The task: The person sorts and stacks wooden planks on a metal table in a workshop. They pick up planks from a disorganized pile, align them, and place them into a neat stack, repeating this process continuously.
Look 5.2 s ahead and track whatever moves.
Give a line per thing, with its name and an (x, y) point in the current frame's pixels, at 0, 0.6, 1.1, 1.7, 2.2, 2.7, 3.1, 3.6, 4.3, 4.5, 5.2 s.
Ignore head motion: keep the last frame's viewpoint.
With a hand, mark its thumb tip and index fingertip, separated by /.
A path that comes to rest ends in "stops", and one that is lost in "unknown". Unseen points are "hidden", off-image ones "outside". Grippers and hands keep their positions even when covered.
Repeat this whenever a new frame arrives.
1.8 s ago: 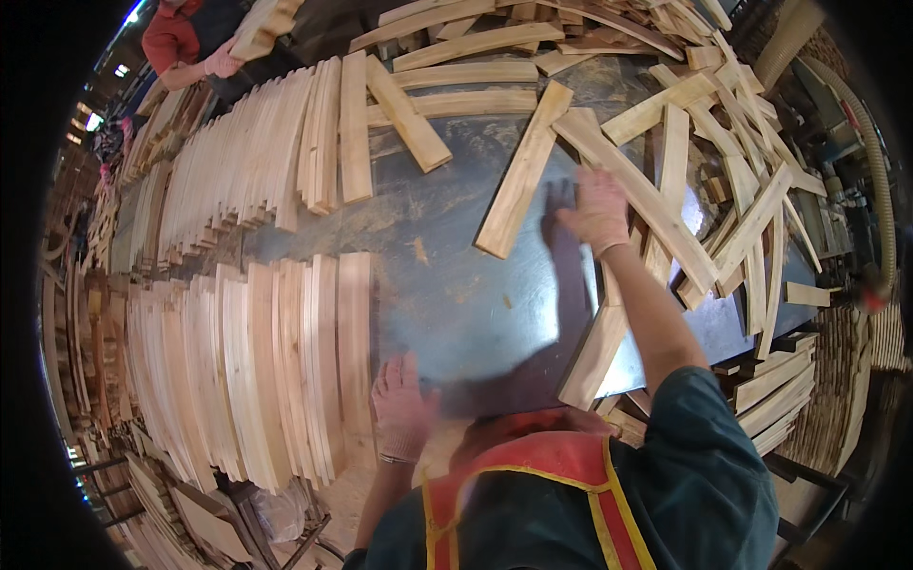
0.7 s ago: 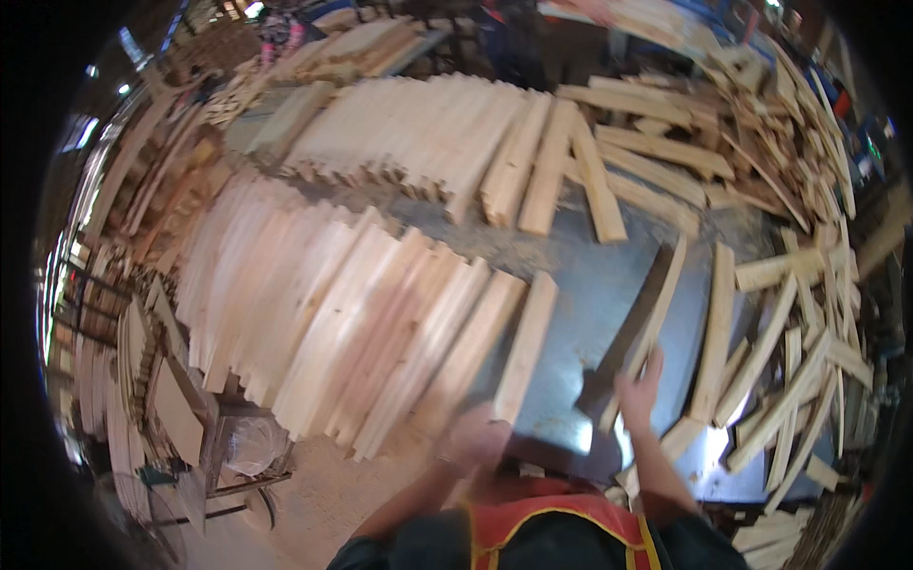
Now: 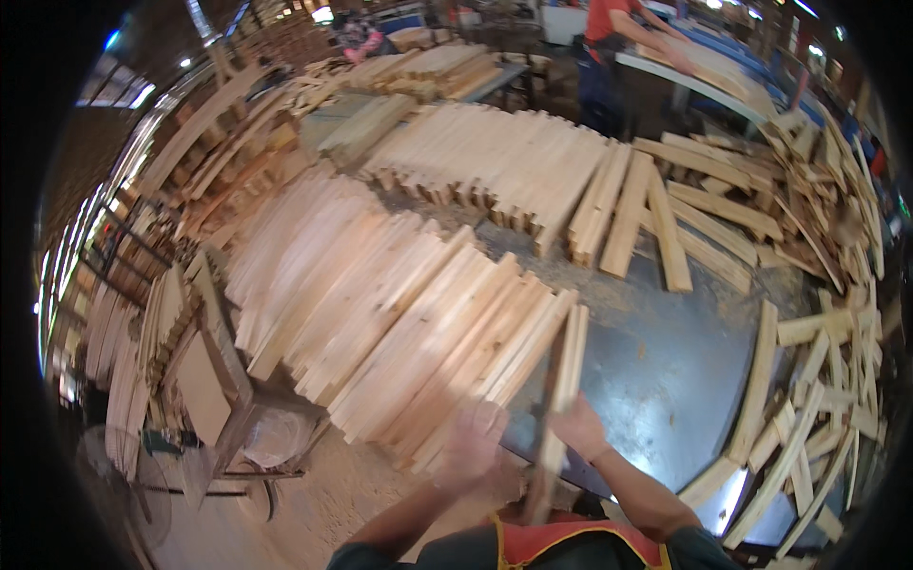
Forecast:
pale wooden plank: (553, 406) (516, 387) (516, 387) (516, 387) hidden hidden hidden hidden hidden hidden hidden
pale wooden plank: (565, 406) (523, 396) (523, 396) (523, 396) hidden hidden hidden hidden hidden hidden hidden
pale wooden plank: (753, 382) (761, 378) (697, 405) (647, 415) (552, 378) (543, 399) (543, 399) (543, 399) hidden hidden hidden
curved wooden plank: (778, 463) (778, 463) (775, 466) (642, 435) (560, 383) (551, 405) (551, 405) (551, 405) hidden hidden hidden
pale wooden plank: hidden (794, 456) (794, 456) (794, 456) (794, 456) (795, 454) (773, 433) (701, 443) (552, 404) (546, 404) hidden
pale wooden plank: hidden (792, 401) (792, 401) (792, 401) (792, 401) (792, 401) (792, 401) (796, 393) (567, 403) (549, 409) (549, 409)
pale wooden plank: hidden hidden hidden hidden hidden hidden hidden hidden hidden (516, 389) (527, 350)
left hand: (507, 441)/(508, 418) (585, 473)/(599, 437) (649, 473)/(654, 437) (582, 492)/(586, 466) (507, 451)/(498, 412) (621, 494)/(641, 459) (676, 500)/(676, 475) (649, 488)/(654, 472) (510, 460)/(504, 435) (488, 447)/(484, 426) (498, 403)/(488, 398)
right hand: (546, 413)/(568, 393) (735, 428)/(759, 413) (766, 462)/(792, 450) (641, 430)/(637, 425) (600, 411)/(596, 399) (778, 457)/(798, 441) (766, 438)/(776, 404) (765, 429)/(787, 421) (540, 432)/(548, 432) (567, 405)/(565, 397) (597, 331)/(592, 320)

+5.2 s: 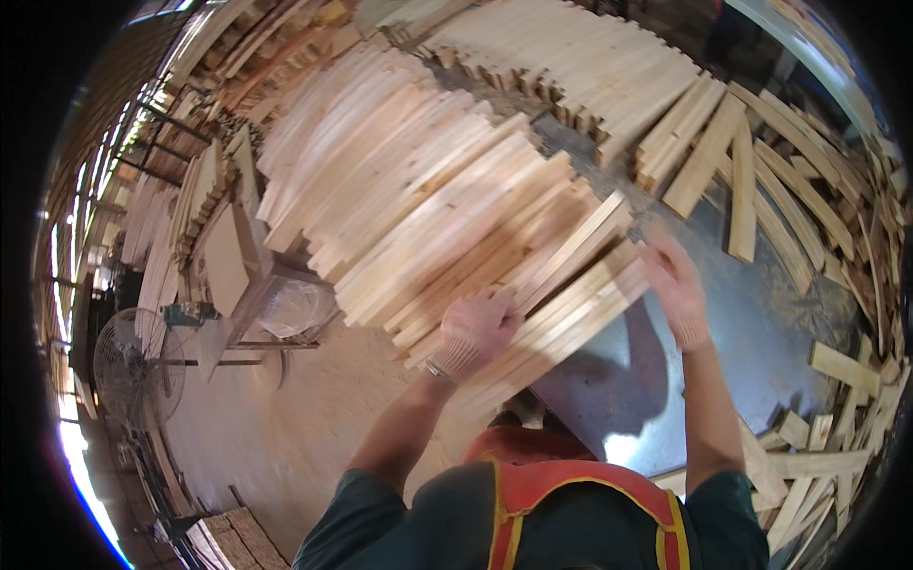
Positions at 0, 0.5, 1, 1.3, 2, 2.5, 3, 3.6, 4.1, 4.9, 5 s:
pale wooden plank: (559, 264) (431, 184) hidden hidden hidden hidden hidden hidden hidden hidden hidden
curved wooden plank: (806, 463) (806, 463) (806, 463) (806, 463) (718, 481) (697, 470) (618, 345) (590, 322) hidden hidden hidden
pale wooden plank: hidden hidden hidden (821, 487) (821, 477) (801, 479) (645, 370) (591, 330) (591, 330) hidden hidden
pale wooden plank: hidden hidden hidden hidden (775, 383) (775, 383) (775, 383) (765, 388) (699, 426) (632, 376) (635, 401)
pale wooden plank: hidden hidden hidden hidden hidden hidden (833, 440) (833, 440) (831, 449) (800, 466) (800, 466)
pale wooden plank: hidden hidden hidden hidden hidden hidden (817, 503) (817, 503) (817, 503) (723, 506) (686, 489)
left hand: (511, 315)/(503, 306) (393, 255)/(383, 248) (287, 184)/(285, 176) (434, 259)/(433, 216) (613, 429)/(647, 396) (554, 445)/(570, 426) (544, 399)/(540, 383) (571, 416)/(598, 374) (636, 427)/(669, 387) (533, 395)/(543, 355) (551, 413)/(561, 367)
right hand: (640, 268)/(638, 254) (553, 356)/(577, 321) (534, 351)/(572, 327) (568, 366)/(607, 336) (780, 457)/(787, 470) (768, 466)/(772, 459) (602, 393)/(606, 393) (763, 396)/(782, 371) (800, 432)/(826, 415) (746, 493)/(744, 487) (703, 481)/(703, 470)

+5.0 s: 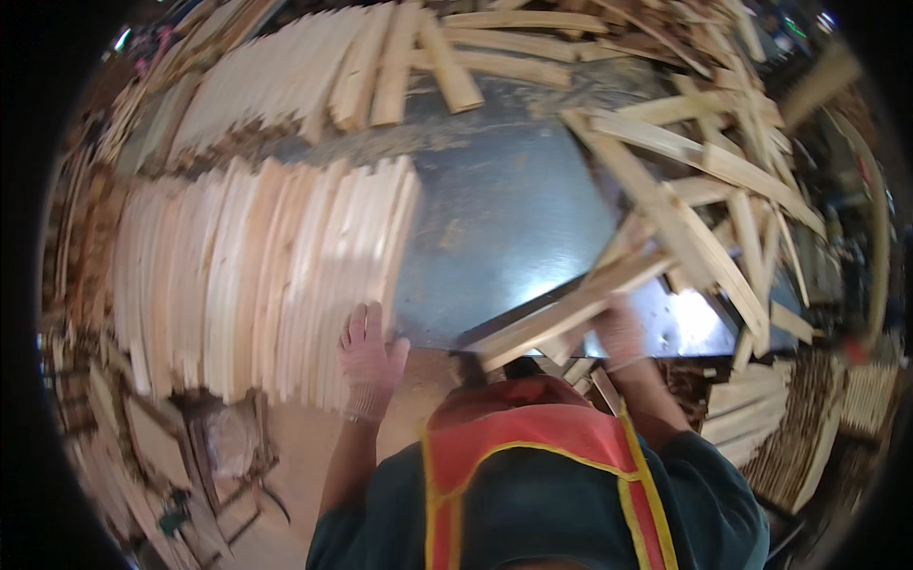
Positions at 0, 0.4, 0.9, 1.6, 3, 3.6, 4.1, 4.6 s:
pale wooden plank: (638, 195) (638, 195) (638, 195) (516, 181) (407, 280) hidden hidden hidden
pale wooden plank: (571, 311) (499, 319) (424, 245) (404, 259) hidden hidden hidden hidden
long wooden plank: (606, 271) (606, 271) (606, 271) (606, 271) (607, 249) (500, 266) (419, 271) (418, 279)
wide wooden plank: (663, 142) (663, 142) (663, 142) (620, 218) (412, 289) (412, 289) hidden hidden
curved wooden plank: (720, 268) (720, 268) (720, 268) (720, 268) (709, 253) (519, 253) (438, 260) (437, 271)
left hand: (406, 349)/(379, 308) (477, 372)/(463, 345) (402, 330)/(384, 304) (452, 297)/(452, 269) (541, 332)/(540, 287) (492, 384)/(484, 351) (428, 360)/(402, 322) (519, 344)/(507, 299)
right hand: (607, 295)/(601, 287) (491, 346)/(491, 320) (642, 190)/(639, 194) (569, 283)/(560, 272) (684, 256)/(702, 225) (525, 224)/(519, 237) (516, 244)/(520, 232) (638, 180)/(646, 157)

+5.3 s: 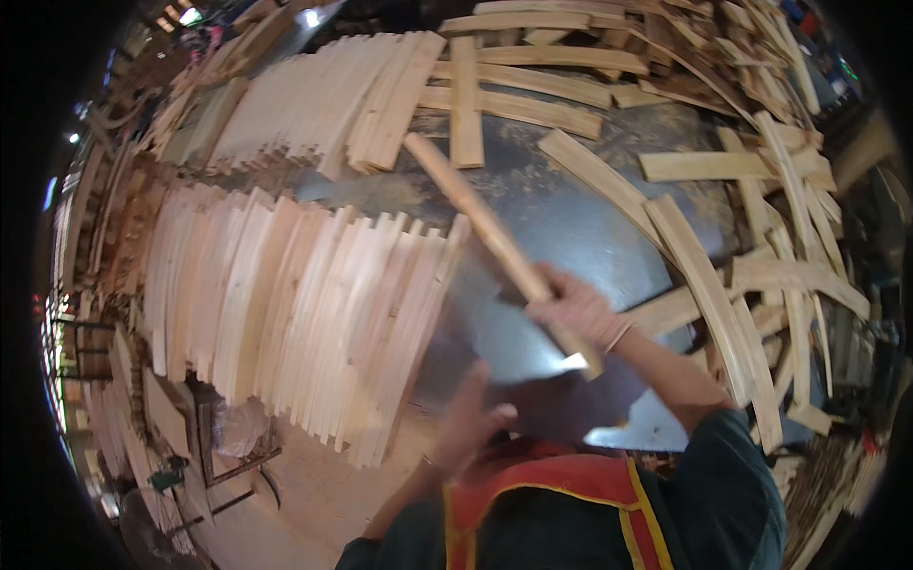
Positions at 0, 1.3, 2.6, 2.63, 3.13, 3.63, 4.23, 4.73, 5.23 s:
tan wooden plank: (499, 254) (423, 340) (423, 340) (423, 340) hidden hidden hidden hidden hidden
curved wooden plank: (702, 292) (584, 297) (434, 344) (434, 344) (434, 344) hidden hidden hidden hidden
pale wooden plank: hidden (761, 263) (587, 307) (577, 313) (507, 356) (452, 330) (441, 326) hidden hidden
pale wooden plank: hidden hidden (716, 226) (716, 226) (602, 197) (578, 280) (462, 333) (465, 349) hidden
tan wooden plank: (663, 313) (663, 313) (663, 313) (663, 313) (663, 313) (663, 313) (544, 350) (579, 260) (480, 331)
curved wooden plank: (606, 188) (606, 188) (606, 188) (606, 188) (606, 188) (606, 188) (606, 188) (606, 188) (573, 212)
left hand: (514, 401)/(502, 363) (528, 397)/(515, 348) (515, 421)/(508, 384) (528, 418)/(519, 384) (501, 414)/(520, 400) (437, 403)/(420, 366) (452, 406)/(431, 364) (530, 401)/(499, 342) (447, 403)/(431, 374)
right hand: (527, 317)/(528, 277) (762, 266)/(760, 269) (594, 312)/(601, 272) (579, 320)/(585, 281) (677, 241)/(671, 187) (598, 329)/(593, 301) (571, 352)/(562, 316) (539, 314)/(550, 268) (593, 276)/(602, 228)

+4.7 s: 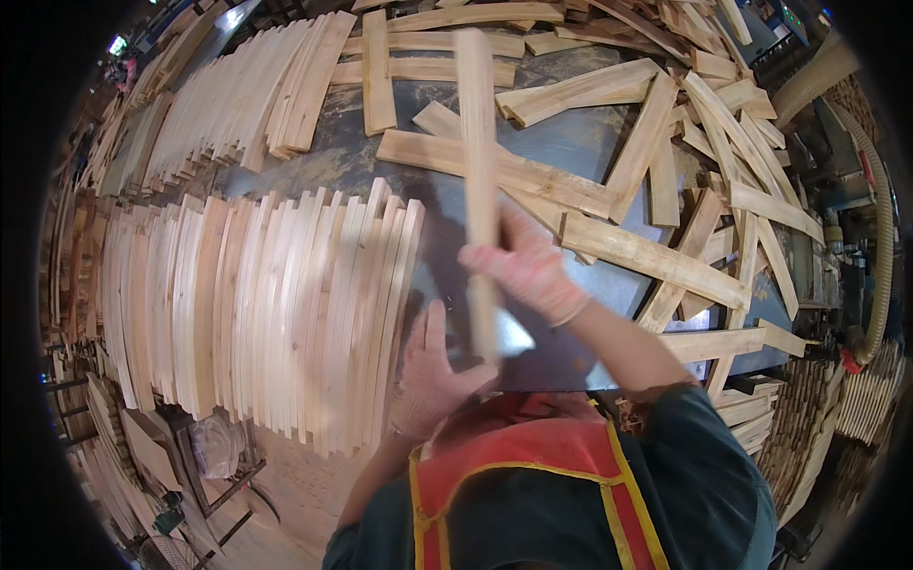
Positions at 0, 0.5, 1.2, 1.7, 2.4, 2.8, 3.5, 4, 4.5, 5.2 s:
tan wooden plank: (479, 192) (408, 293) hidden hidden hidden hidden hidden hidden hidden hidden
tan wooden plank: (492, 171) (481, 177) (413, 297) (413, 307) hidden hidden hidden hidden hidden hidden
curved wooden plank: (499, 171) (491, 161) (429, 302) (429, 309) hidden hidden hidden hidden hidden hidden
pale wooden plank: (652, 259) (652, 259) (652, 259) (687, 320) (506, 259) (424, 344) hidden hidden hidden hidden
pale wooden plank: (699, 345) (699, 345) (699, 345) (709, 313) (514, 253) (452, 313) hidden hidden hidden hidden
long wooden plank: hidden hidden (645, 211) (645, 211) (550, 200) (594, 207) (470, 321) hidden hidden hidden
bundle of wooden planks: hidden hidden hidden hidden hidden hidden (400, 336) (443, 321) (462, 291) (443, 334)
left hand: (473, 356)/(430, 300) (397, 375)/(374, 348) (415, 388)/(402, 350) (577, 396)/(583, 351) (508, 355)/(461, 323) (462, 396)/(432, 364) (338, 432)/(353, 432) (380, 346)/(370, 341) (435, 287)/(386, 273) (381, 370)/(353, 325)
right hand: (454, 258)/(466, 215) (520, 222)/(524, 173) (536, 322)/(547, 295) (693, 312)/(704, 306) (551, 236)/(545, 201) (610, 234)/(605, 224) (487, 296)/(501, 275) (500, 264)/(501, 249) (529, 232)/(529, 212) (527, 365)/(522, 331)

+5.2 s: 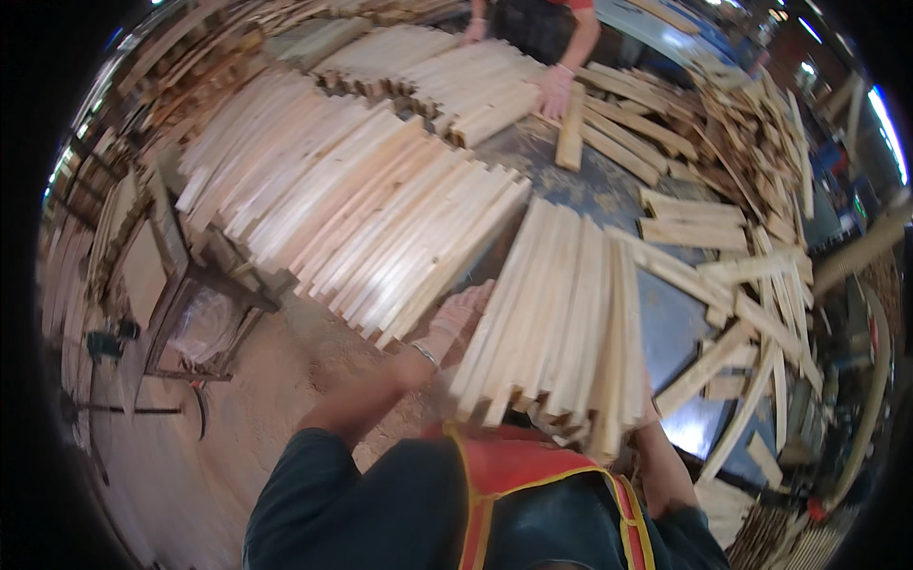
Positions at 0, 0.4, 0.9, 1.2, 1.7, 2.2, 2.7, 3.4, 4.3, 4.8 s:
bundle of wooden planks: (556, 321) (539, 309) (506, 301) (532, 292) (552, 275) (524, 117) (480, 77) (485, 63) stops
tan wooden plank: (571, 125) (571, 125) (571, 125) (571, 125) (571, 125) (571, 125) (571, 125) (515, 83) (508, 81) (508, 81)
curved wooden plank: (606, 147) (606, 147) (606, 147) (606, 147) (606, 147) (606, 147) (606, 147) (606, 147) (509, 92) (507, 95)
left hand: (481, 329)/(487, 279) (451, 330)/(459, 303) (343, 317)/(348, 327) (416, 366)/(419, 362) (485, 334)/(468, 295) (469, 158)/(463, 134) (422, 77)/(424, 85) (516, 104)/(510, 85) (500, 117)/(497, 90) (489, 117)/(499, 92)
right hand: (603, 374)/(606, 350) (592, 358)/(601, 338) (553, 355)/(555, 346) (581, 336)/(592, 326) (601, 317)/(597, 318) (590, 176)/(586, 178) (516, 73)/(510, 78) (505, 89)/(513, 97) (518, 96)/(513, 90) (629, 136)/(632, 124)

